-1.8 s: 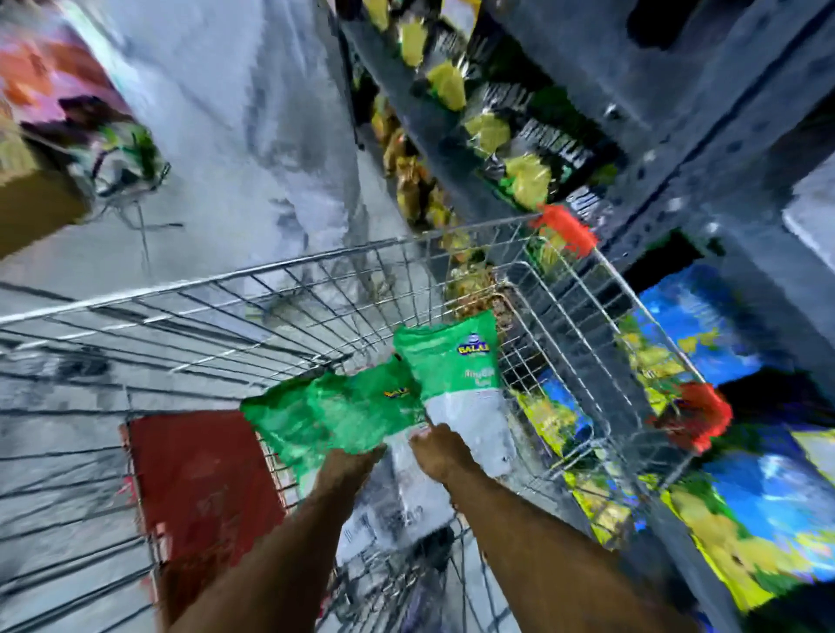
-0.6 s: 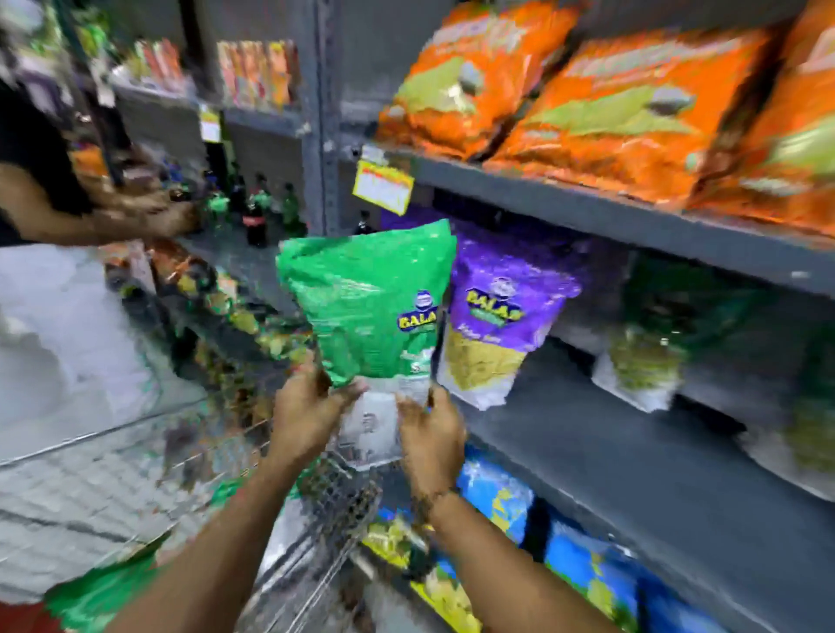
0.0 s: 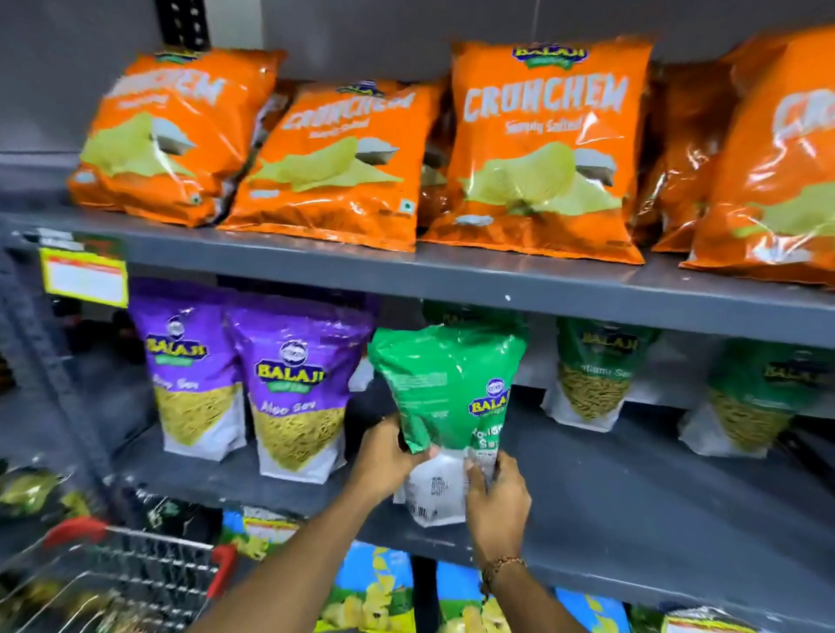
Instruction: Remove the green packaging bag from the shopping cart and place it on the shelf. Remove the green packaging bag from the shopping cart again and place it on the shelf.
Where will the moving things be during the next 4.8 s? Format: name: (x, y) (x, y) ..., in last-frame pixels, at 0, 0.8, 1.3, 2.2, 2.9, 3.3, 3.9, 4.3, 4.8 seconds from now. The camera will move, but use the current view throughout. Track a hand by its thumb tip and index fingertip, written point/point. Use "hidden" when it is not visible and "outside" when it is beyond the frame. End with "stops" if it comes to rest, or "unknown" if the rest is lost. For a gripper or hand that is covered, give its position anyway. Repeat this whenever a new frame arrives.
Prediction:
green Ratlami Sev bag: (444, 418) (454, 416) (455, 423) (457, 414) (459, 411) (445, 416) stops
left hand: (438, 452)/(424, 427) (452, 442)/(441, 426) (421, 392)/(432, 404) (450, 424)/(422, 398) (412, 450)/(396, 431) (52, 579)/(77, 610) outside outside outside
right hand: (474, 464)/(481, 459) (482, 453)/(501, 448) (440, 459)/(472, 441) (509, 446)/(499, 453) (480, 490)/(503, 483) (127, 579)/(128, 586) outside outside (62, 622)/(81, 568)

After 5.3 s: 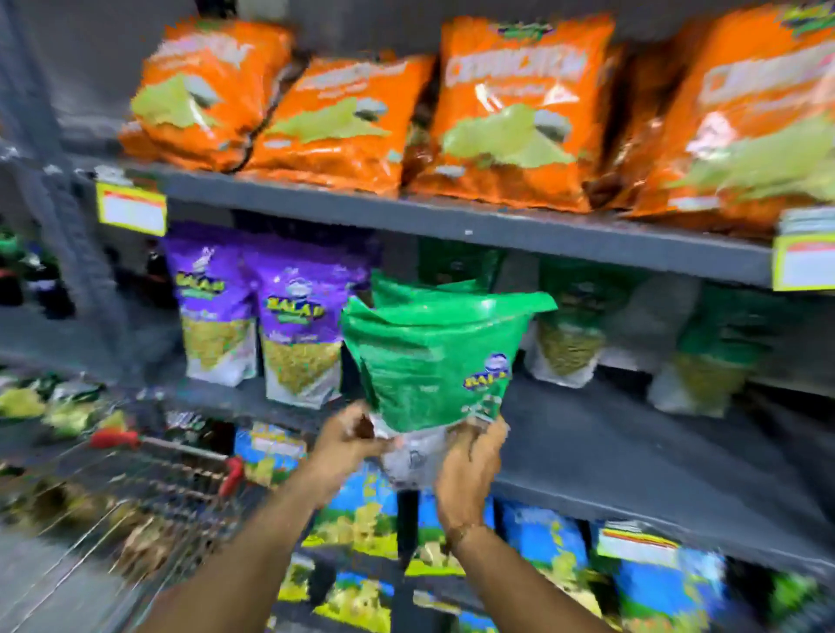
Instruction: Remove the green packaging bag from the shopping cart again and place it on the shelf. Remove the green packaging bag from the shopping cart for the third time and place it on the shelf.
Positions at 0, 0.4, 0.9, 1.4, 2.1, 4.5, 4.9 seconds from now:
green Ratlami Sev bag: (431, 381) (572, 365) (594, 367) (602, 381) (594, 368) hidden (583, 379)
green Ratlami Sev bag: hidden hidden hidden hidden hidden outside (95, 402)
left hand: (405, 445)/(386, 437) (522, 402)/(526, 389) (543, 401)/(550, 390) (568, 367)/(560, 358) (583, 385)/(563, 368) outside (67, 464)/(80, 462)
right hand: (469, 418)/(478, 407) (598, 403)/(606, 399) (625, 398)/(622, 393) (588, 407)/(606, 406) (621, 409)/(619, 401) (34, 622)/(64, 619) (158, 433)/(185, 432)

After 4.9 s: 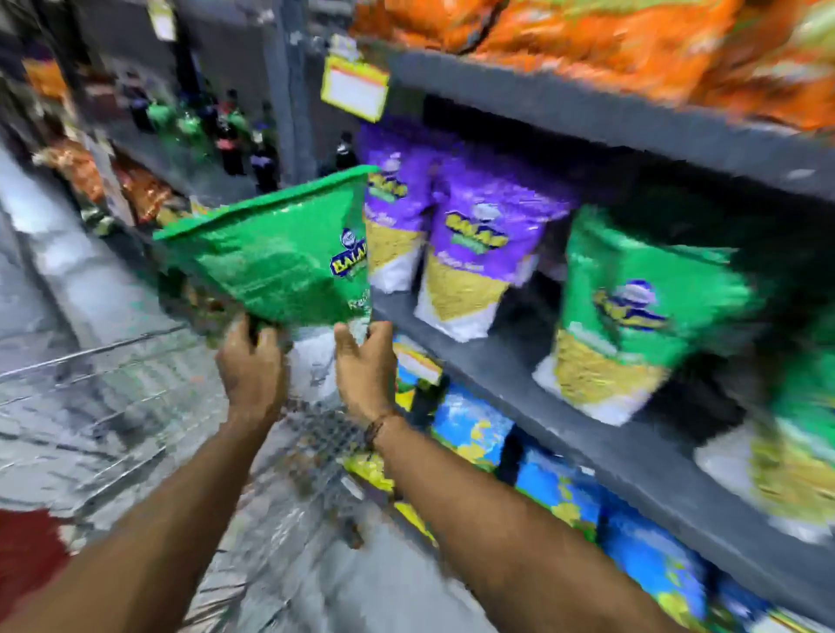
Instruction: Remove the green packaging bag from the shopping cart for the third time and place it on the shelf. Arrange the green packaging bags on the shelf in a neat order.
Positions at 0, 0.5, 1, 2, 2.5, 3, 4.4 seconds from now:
green Ratlami Sev bag: (294, 274) (782, 424) outside outside outside outside outside
left hand: (269, 322)/(274, 323) (784, 472)/(741, 439) outside outside outside outside (590, 235)/(601, 246)
right hand: (337, 320)/(356, 326) outside outside outside outside outside (747, 284)/(742, 282)

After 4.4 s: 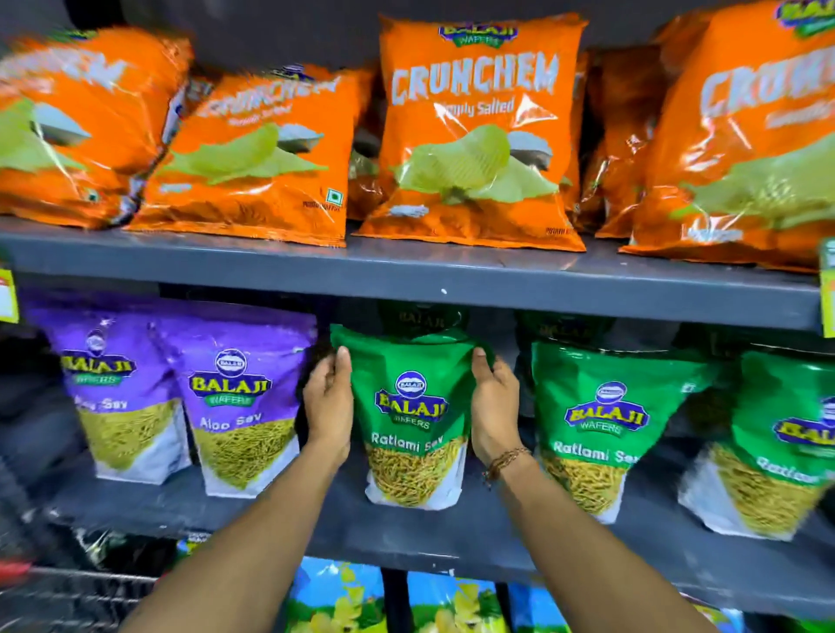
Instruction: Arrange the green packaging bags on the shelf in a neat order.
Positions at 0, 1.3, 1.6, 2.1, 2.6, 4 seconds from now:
left hand: (342, 351)/(357, 356) (387, 427)/(384, 422) (383, 428)/(381, 417) (438, 446)/(451, 460) (556, 347)/(533, 334) (590, 446)/(568, 435)
right hand: (471, 352)/(465, 355) (449, 435)/(446, 431) (446, 429)/(448, 430) (549, 438)/(539, 459) (697, 366)/(682, 366) (637, 436)/(588, 435)

